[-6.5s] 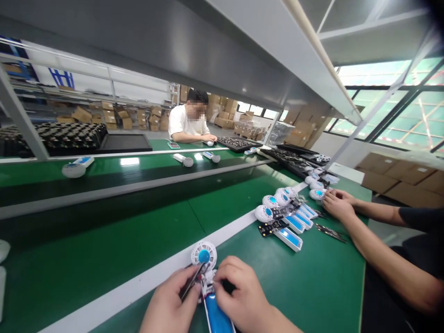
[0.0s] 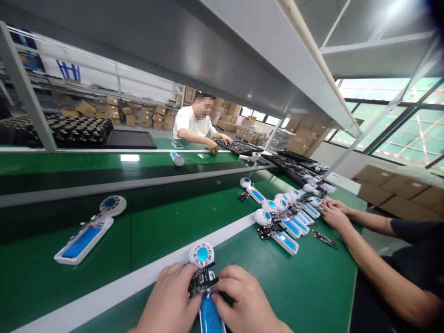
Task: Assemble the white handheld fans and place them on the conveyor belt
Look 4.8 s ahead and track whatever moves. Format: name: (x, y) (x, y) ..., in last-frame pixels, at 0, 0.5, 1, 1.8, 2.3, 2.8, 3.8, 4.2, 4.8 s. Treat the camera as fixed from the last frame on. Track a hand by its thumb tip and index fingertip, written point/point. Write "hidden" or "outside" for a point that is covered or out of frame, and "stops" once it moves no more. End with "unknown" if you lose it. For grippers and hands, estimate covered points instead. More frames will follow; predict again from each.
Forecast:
white handheld fan with blue battery: (207, 289) (221, 280) (241, 278) (252, 283) (160, 275) stops
white handheld fan with blue battery: (253, 191) (253, 191) (253, 191) (253, 191) (253, 191) (234, 205) (267, 314) (253, 309) (270, 314)
left hand: (190, 288)/(201, 280) (198, 277)/(206, 272) (205, 284)/(214, 276) (209, 289)/(219, 282) (185, 195)/(182, 188) (210, 196)/(205, 195) (204, 281)/(199, 259) (201, 273)/(207, 258) (211, 283)/(221, 276)
right hand: (217, 292)/(208, 293) (220, 281)/(216, 289) (220, 288)/(214, 291) (215, 282)/(212, 287) (225, 265)/(218, 260) (225, 260)/(221, 259) (225, 264)/(218, 273) (221, 267)/(216, 272) (221, 278)/(221, 288)

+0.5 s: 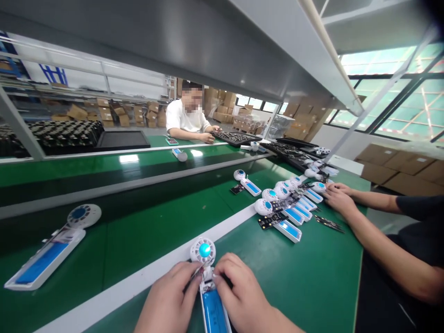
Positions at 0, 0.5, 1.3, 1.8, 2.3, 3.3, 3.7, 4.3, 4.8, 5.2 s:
white handheld fan with blue battery: (210, 286) (234, 280) (245, 286) (118, 299) stops
white handheld fan with blue battery: (246, 182) (246, 182) (246, 182) (246, 182) (230, 198) (263, 317) (247, 313) (267, 317) (274, 318) (269, 313)
left hand: (197, 275)/(205, 269) (204, 283)/(213, 273) (207, 287)/(218, 279) (179, 192)/(175, 186) (207, 191)/(202, 190) (203, 279)/(198, 257) (199, 272)/(205, 255) (210, 281)/(220, 272) (214, 283)/(225, 272) (215, 284)/(224, 276)
right hand: (220, 277)/(216, 286) (220, 284)/(213, 288) (215, 279)/(211, 284) (223, 261)/(217, 257) (224, 256)/(219, 255) (223, 260)/(217, 269) (220, 263)/(215, 268) (221, 274)/(221, 285) (221, 277)/(220, 287) (220, 277)/(217, 285)

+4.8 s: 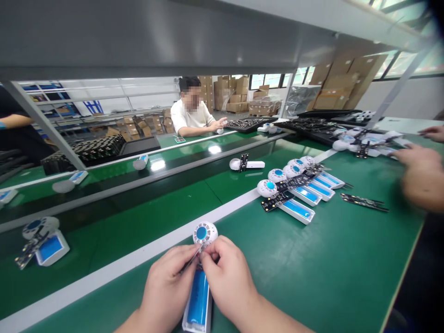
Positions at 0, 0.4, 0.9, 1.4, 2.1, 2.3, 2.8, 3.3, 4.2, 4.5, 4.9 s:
white handheld fan with blue battery: (201, 276) (200, 273) outside stops
white handheld fan with blue battery: (246, 165) (246, 165) (246, 165) (232, 165) (213, 181) (199, 242) (155, 313) (176, 298) (166, 300) (174, 298) (195, 285)
left hand: (196, 258)/(206, 248) (196, 259)/(206, 252) (193, 174)/(193, 163) (219, 176)/(220, 169) (199, 178)/(197, 178) (189, 211)/(185, 216) (169, 266)/(162, 270) (182, 260)/(178, 266) (186, 269)/(192, 278) (189, 276)/(201, 268) (185, 285)/(200, 262)
right hand: (207, 254)/(204, 263) (206, 254)/(202, 261) (206, 247)/(202, 236) (208, 247)/(204, 234) (223, 226)/(220, 217) (220, 230)/(215, 225) (205, 267)/(209, 233) (212, 243)/(207, 249) (199, 266)/(196, 274) (198, 268)/(195, 273) (198, 268)/(195, 280)

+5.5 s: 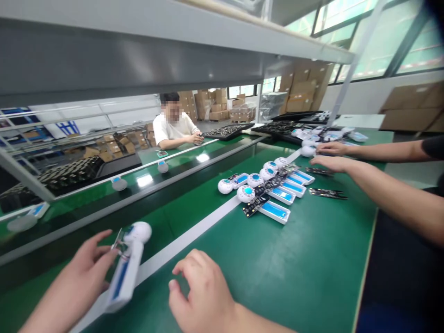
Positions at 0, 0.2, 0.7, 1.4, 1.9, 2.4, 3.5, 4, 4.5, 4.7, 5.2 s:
white handheld fan with blue battery: (130, 264) outside outside outside outside outside outside outside hidden hidden hidden
white handheld fan with blue battery: (233, 183) (233, 183) (219, 191) outside outside outside outside outside (104, 239) stops
left hand: (117, 248)/(114, 236) (166, 198)/(157, 193) (209, 188)/(205, 187) (157, 275)/(157, 262) outside/(158, 304) outside/(137, 284) outside/(165, 322) outside/(170, 325) (110, 218)/(100, 208) (155, 222)/(156, 216) (189, 252)/(196, 244)
right hand: (179, 286)/(175, 279) (179, 283)/(177, 280) (198, 263)/(193, 265) (190, 314)/(179, 299) (185, 313)/(176, 325) (180, 315)/(173, 327) (177, 326)/outside (175, 326)/outside (169, 303)/(169, 306) (179, 292)/(175, 295) (187, 283)/(187, 288)

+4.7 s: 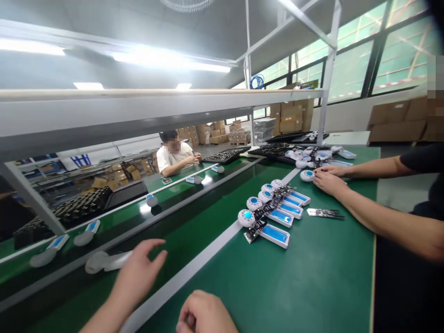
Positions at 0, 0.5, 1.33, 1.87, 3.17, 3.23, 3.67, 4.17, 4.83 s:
white handheld fan with blue battery: hidden hidden hidden (190, 203) (221, 194) (221, 194) outside outside outside
left hand: (162, 253)/(162, 246) (194, 285)/(201, 275) (184, 265)/(186, 259) (182, 261)/(181, 258) (186, 278)/(193, 273) (184, 277)/(193, 270) (179, 263)/(182, 251) (151, 316)/(161, 301) outside
right hand: (186, 331)/outside (194, 322)/(194, 328) (237, 225)/(223, 222) (193, 280)/(195, 264) unknown

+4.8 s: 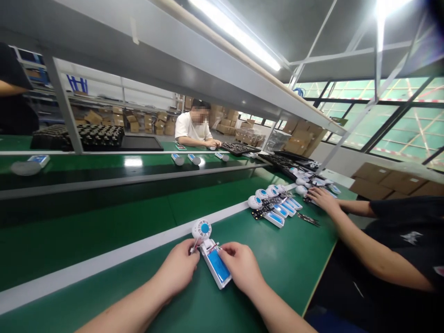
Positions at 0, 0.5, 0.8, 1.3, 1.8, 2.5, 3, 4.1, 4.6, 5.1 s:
white handheld fan with blue battery: (212, 253) (203, 251) (199, 265) (200, 270) (198, 272) (190, 279) (188, 282) (183, 251) (110, 219) (110, 219)
white handheld fan with blue battery: hidden hidden hidden hidden hidden hidden (252, 175) (252, 175) (227, 175) (217, 176)
left hand: (202, 253)/(206, 244) (198, 240)/(198, 236) (205, 253)/(202, 249) (202, 247)/(200, 242) (203, 250)/(202, 245) (200, 254)/(203, 259) (202, 254)/(208, 250) unknown
right hand: (222, 250)/(219, 253) (206, 238)/(204, 243) (204, 255)/(204, 262) (204, 253)/(202, 260) (203, 256)/(206, 264) (207, 255)/(207, 261) (208, 256)/(209, 263) (204, 254)/(204, 251) (222, 179)/(226, 178) (224, 172)/(226, 171)

